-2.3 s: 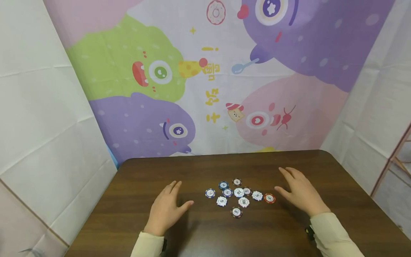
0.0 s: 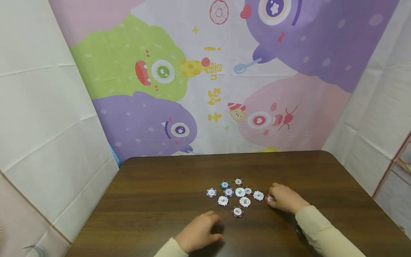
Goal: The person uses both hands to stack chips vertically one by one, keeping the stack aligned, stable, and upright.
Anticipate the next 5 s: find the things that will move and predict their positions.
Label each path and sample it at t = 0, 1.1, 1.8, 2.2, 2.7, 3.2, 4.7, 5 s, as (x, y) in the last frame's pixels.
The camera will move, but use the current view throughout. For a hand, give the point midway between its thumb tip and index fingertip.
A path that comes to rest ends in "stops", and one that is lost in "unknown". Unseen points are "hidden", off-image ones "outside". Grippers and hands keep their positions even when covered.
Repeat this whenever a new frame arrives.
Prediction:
red poker chip: (271, 198) (255, 211) (241, 227) (236, 229) (234, 229) (235, 229) stops
left hand: (221, 225) (223, 228) (224, 227) (223, 227) (223, 228) (226, 228) (232, 228) (230, 229)
right hand: (265, 198) (249, 208) (238, 223) (233, 226) (232, 227) (233, 216) (237, 208) (237, 209)

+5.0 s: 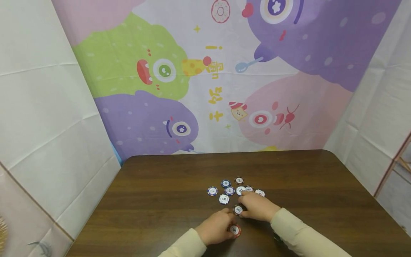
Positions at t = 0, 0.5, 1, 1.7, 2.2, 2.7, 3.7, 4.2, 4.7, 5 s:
black poker chip: (238, 210) (238, 210) (238, 210) (243, 212) (242, 221) (237, 229) (234, 232) stops
right hand: (238, 207) (238, 208) (238, 208) (240, 210) (239, 217) (236, 226) (232, 229) (231, 226) (241, 206) (245, 202)

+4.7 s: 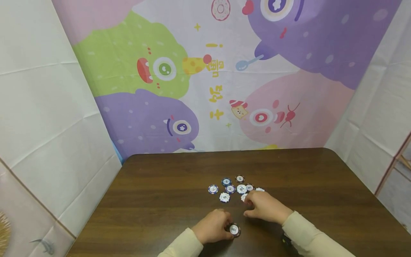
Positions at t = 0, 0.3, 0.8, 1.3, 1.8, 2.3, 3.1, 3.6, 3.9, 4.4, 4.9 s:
white poker chip: (245, 197) (245, 197) (247, 198) (246, 198) (246, 198) (247, 199) (243, 207) (241, 221) (239, 227) (236, 229) (235, 228)
right hand: (241, 205) (246, 200) (247, 198) (246, 198) (246, 198) (246, 199) (241, 205) (239, 217) (238, 223) (236, 224) (234, 225)

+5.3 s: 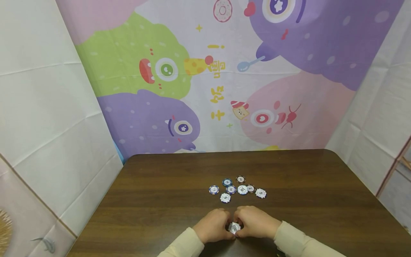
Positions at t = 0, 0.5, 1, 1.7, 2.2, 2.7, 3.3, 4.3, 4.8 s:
white poker chip marked 5: (261, 193) (261, 193) (261, 193) (261, 193) (259, 192) (260, 192) (260, 194) (251, 202) (243, 217)
right hand: (234, 225) (235, 216) (243, 195) (254, 186) (257, 191) (258, 193) (257, 193) (248, 200) (240, 213)

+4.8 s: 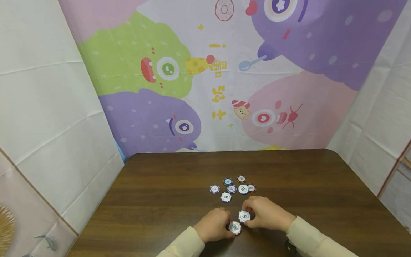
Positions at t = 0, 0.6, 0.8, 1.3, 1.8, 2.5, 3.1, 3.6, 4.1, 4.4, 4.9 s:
white poker chip marked 5: (244, 216) (240, 227) (238, 228) (236, 228) stops
right hand: (241, 213) (237, 223) (236, 224) (234, 224) (233, 223) (237, 206) (243, 187) (244, 187) (245, 188) (247, 187) (249, 187)

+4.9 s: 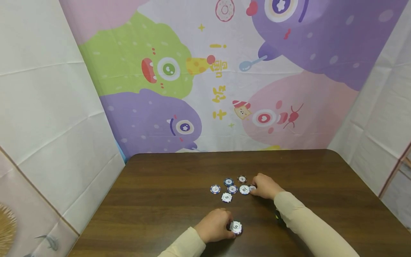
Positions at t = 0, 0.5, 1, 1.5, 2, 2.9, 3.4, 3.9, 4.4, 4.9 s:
black poker chip: (253, 188) (257, 189) (256, 189) (256, 188) (250, 198) (241, 225) (238, 228) stops
right hand: (249, 188) (254, 188) (254, 188) (252, 187) (246, 195) (237, 220) (236, 224) (233, 224) (232, 223) (235, 214)

